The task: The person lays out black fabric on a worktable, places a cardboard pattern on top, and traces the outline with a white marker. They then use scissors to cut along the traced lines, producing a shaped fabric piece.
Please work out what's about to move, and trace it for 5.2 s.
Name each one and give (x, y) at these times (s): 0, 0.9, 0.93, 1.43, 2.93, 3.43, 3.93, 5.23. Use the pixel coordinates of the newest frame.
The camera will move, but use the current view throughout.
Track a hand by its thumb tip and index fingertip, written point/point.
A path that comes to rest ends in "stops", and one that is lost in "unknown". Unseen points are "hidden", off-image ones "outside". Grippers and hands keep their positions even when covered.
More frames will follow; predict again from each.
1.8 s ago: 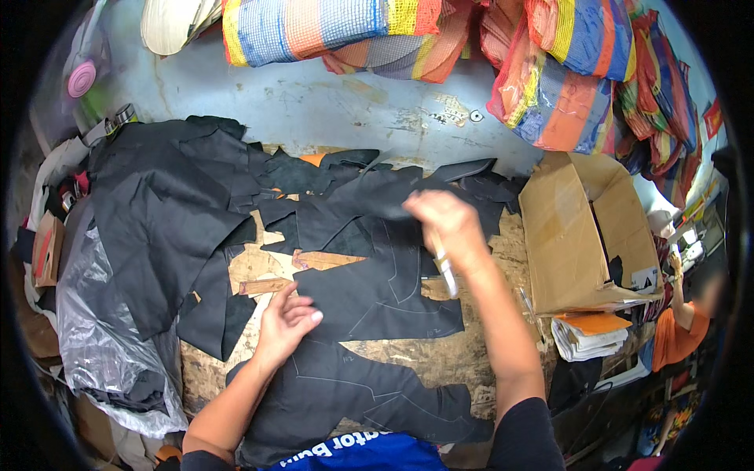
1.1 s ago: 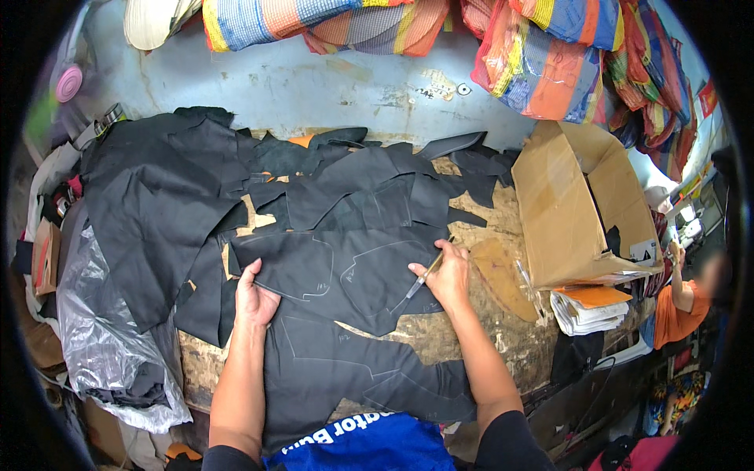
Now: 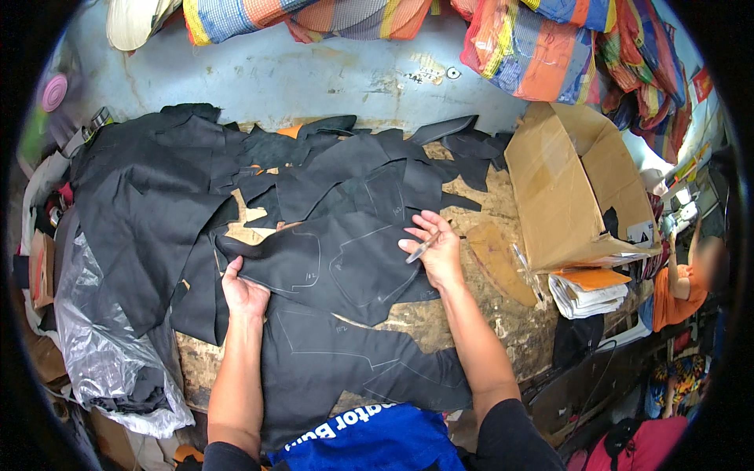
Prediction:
white marker pen: (423, 246) (417, 241) (410, 244) (468, 193) (348, 237) (418, 276) (404, 326) (406, 342)
arch-shaped black fabric piece: (348, 359) (348, 359) (348, 359) (348, 359) (331, 333) (327, 338) (305, 346) (319, 385)
black fabric piece with rounded outlines: (336, 261) (459, 196) stops
black fabric piece with angular outlines: (377, 198) (375, 257) (375, 258) (398, 204) (323, 182) stops
brown cardboard pattern with dotted back: (299, 227) (299, 227) (299, 227) (299, 227) (310, 249) (367, 241) (352, 309) (334, 369)
left hand: (240, 253)/(253, 237) (358, 242)/(344, 230) (361, 240)/(347, 229) (295, 257)/(282, 235) (309, 356)/(286, 343) (292, 355)/(286, 326) (273, 361)/(269, 328) (399, 417)/(378, 376)
right hand: (405, 238)/(426, 207) (414, 225)/(429, 217) (404, 228)/(421, 218) (462, 155)/(464, 154) (349, 252)/(345, 216) (386, 251)/(387, 239) (383, 312)/(385, 307) (388, 337)/(393, 331)

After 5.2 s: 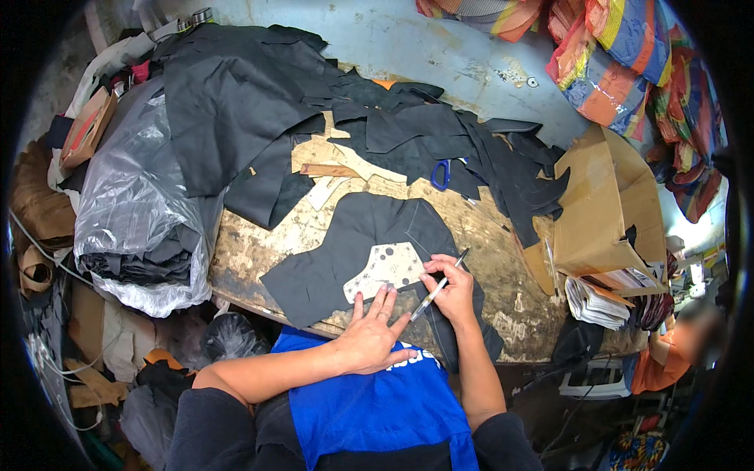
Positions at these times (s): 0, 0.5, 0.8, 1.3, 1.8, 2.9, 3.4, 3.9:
white marker pen: (438, 286) (440, 288) (434, 273) (430, 239) (416, 231) (451, 228) (373, 215) (353, 208)
brown cardboard pattern with dotted back: (388, 268) (388, 271) (382, 255) (371, 222) (369, 220) (368, 222) (368, 217) (376, 216)
left hand: (412, 355)/(403, 312) (413, 356)/(406, 311) (408, 332)/(392, 283) (404, 293)/(375, 245) unknown
right hand: (423, 277)/(430, 272) (423, 279)/(431, 274) (418, 266)/(425, 259) (420, 218)/(419, 212) (406, 223)/(408, 211) (430, 200)/(419, 199) (339, 237)/(338, 238) (329, 227)/(335, 233)

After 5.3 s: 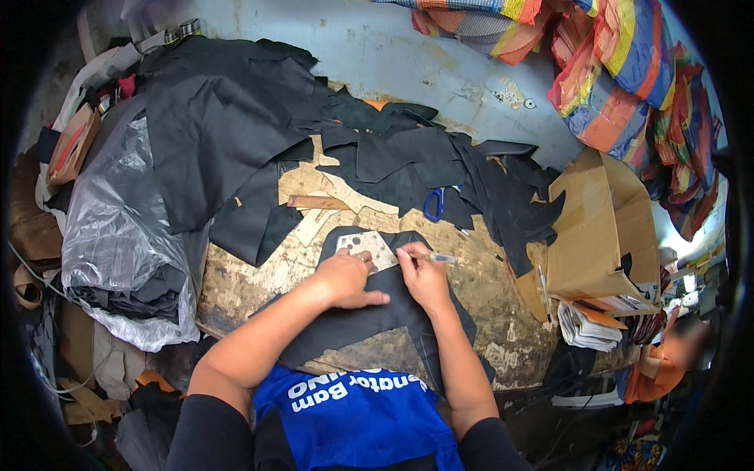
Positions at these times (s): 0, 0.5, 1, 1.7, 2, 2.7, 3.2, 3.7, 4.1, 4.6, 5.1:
white marker pen: (429, 257) (351, 285) (443, 244) (423, 329) (420, 324) (417, 326) (452, 338) (460, 307) (444, 298) (364, 296) (386, 270)
brown cardboard pattern with dotted back: (368, 250) (366, 257) (368, 255) (372, 306) (373, 298) (373, 300) (390, 276) (366, 303) (366, 304) (371, 299) (356, 307)
left hand: (386, 300)/(365, 269) (374, 237)/(367, 256) (374, 274)/(368, 241) (382, 362)/(385, 337) (331, 309)/(321, 289) (329, 311)/(323, 294) (399, 388)/(393, 378) (404, 383)/(393, 331) (410, 382)/(396, 331) (407, 386)/(394, 347) (404, 381)/(394, 327)
right hand: (401, 250)/(403, 255) (340, 287)/(346, 286) (420, 245)/(423, 245) (402, 325)/(413, 301) (396, 317)/(410, 296) (398, 317)/(409, 298) (405, 317)/(418, 299) (442, 278)/(440, 270) (407, 298)/(402, 292) (343, 318)/(347, 316) (360, 278)/(365, 277)

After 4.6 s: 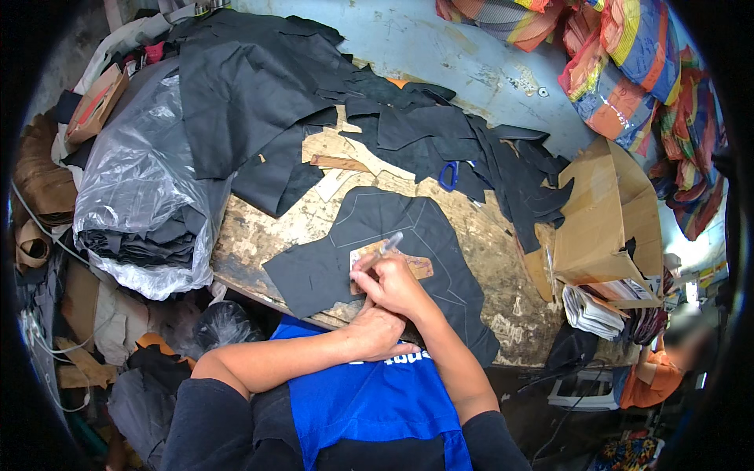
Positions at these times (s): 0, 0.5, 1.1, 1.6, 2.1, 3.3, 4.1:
white marker pen: (378, 253) (400, 230) (435, 230) (464, 266) (369, 293) (376, 258) (412, 218)
brown cardboard pattern with dotted back: (383, 261) (369, 268) (375, 263) (385, 259) (397, 269) (386, 262) (373, 265)
left hand: (413, 352)/(402, 312) (410, 346)/(404, 290) (404, 335)/(399, 284) (411, 309)/(406, 273) (410, 245)/(401, 255) (417, 335)/(412, 294) (413, 337)/(403, 287)
right hand: (356, 273)/(360, 273) (375, 237)/(379, 237) (409, 241)/(413, 242) (440, 262)/(439, 268) (361, 294)/(364, 291) (356, 282)/(358, 280) (390, 226)/(394, 229)

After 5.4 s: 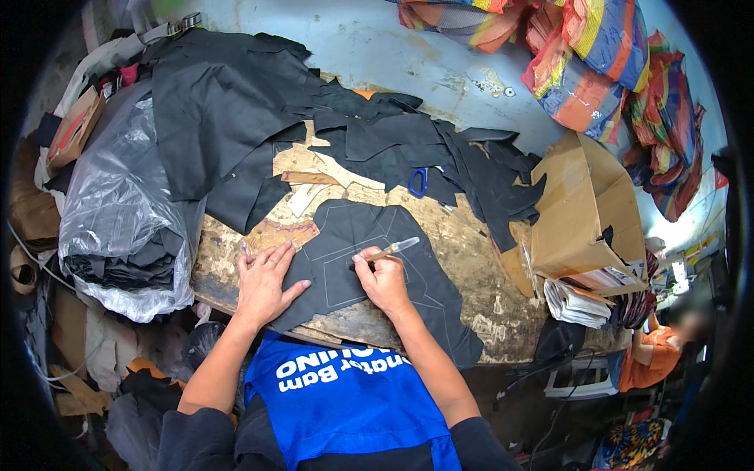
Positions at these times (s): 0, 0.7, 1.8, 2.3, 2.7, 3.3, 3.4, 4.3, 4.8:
white marker pen: (388, 251) (396, 255) (394, 213) (434, 267) (529, 310) (512, 326) (508, 326) (495, 323) (506, 318)
arch-shaped black fabric piece: (359, 253) (359, 253) (359, 253) (359, 253) (359, 253) (359, 253) (359, 253) (377, 266) (365, 261)
brown cardboard pattern with dotted back: (276, 238) (278, 237) (272, 247) (357, 250) (482, 259) (493, 272) (491, 273) (493, 260) (504, 257)
left hand: (306, 286)/(290, 250) (305, 286)/(290, 255) (279, 265)/(261, 238) (353, 276)/(349, 239) outside/(485, 467) unknown
right hand: (356, 255)/(359, 259) (367, 251)/(366, 253) (365, 210)/(364, 215) (393, 249)/(399, 231) (507, 287)/(522, 282) (512, 300)/(525, 295) (515, 300)/(521, 294) (499, 294)/(504, 282) (510, 285)/(514, 279)

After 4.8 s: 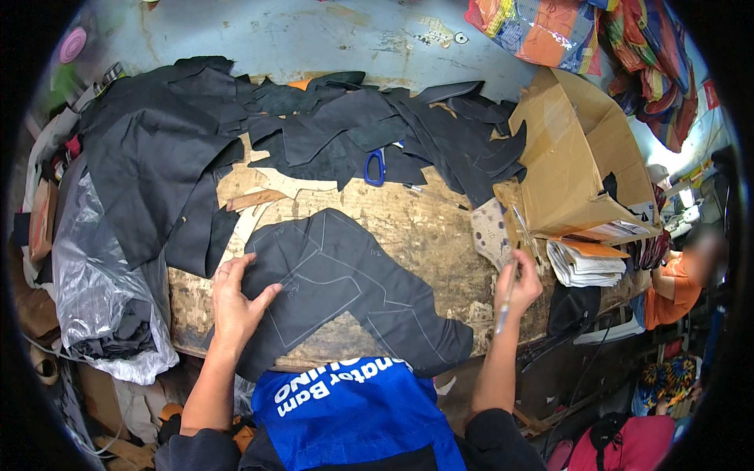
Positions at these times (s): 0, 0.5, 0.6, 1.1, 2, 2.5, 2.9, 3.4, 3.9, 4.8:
white marker pen: (507, 299) (518, 285) (517, 288) (434, 292) (469, 287) (443, 299) (491, 290) (377, 340) (550, 302) (473, 290)
arch-shaped black fabric piece: (333, 273) (331, 276) (333, 277) (320, 279) (320, 279) (320, 279) (320, 277) (328, 266) (336, 275) (351, 257)
brown cardboard pattern with dotted back: (491, 233) (452, 244) (452, 244) (452, 244) (452, 244) (452, 244) (452, 244) (452, 244) (452, 244) (455, 236)
curved tan and cream cardboard pattern: (516, 228) (508, 230) (510, 227) (379, 252) (367, 253) (367, 254) (356, 267) (332, 288) (526, 238) (520, 246)
left hand: (274, 290)/(252, 257) (294, 299)/(278, 271) (304, 301)/(290, 276) (392, 300)/(391, 275) (393, 296)/(375, 260) (393, 299)/(374, 263) (378, 309)/(360, 273) (339, 320)/(327, 295) (264, 308)/(230, 272) (286, 274)/(277, 244)
right hand: (505, 261)/(508, 253) (516, 260)/(517, 250) (523, 260)/(522, 250) (422, 258)/(423, 255) (429, 276)/(427, 275) (418, 290)/(420, 286) (452, 282)/(446, 282) (371, 321)/(376, 307) (530, 275)/(544, 267) (467, 272)/(482, 262)

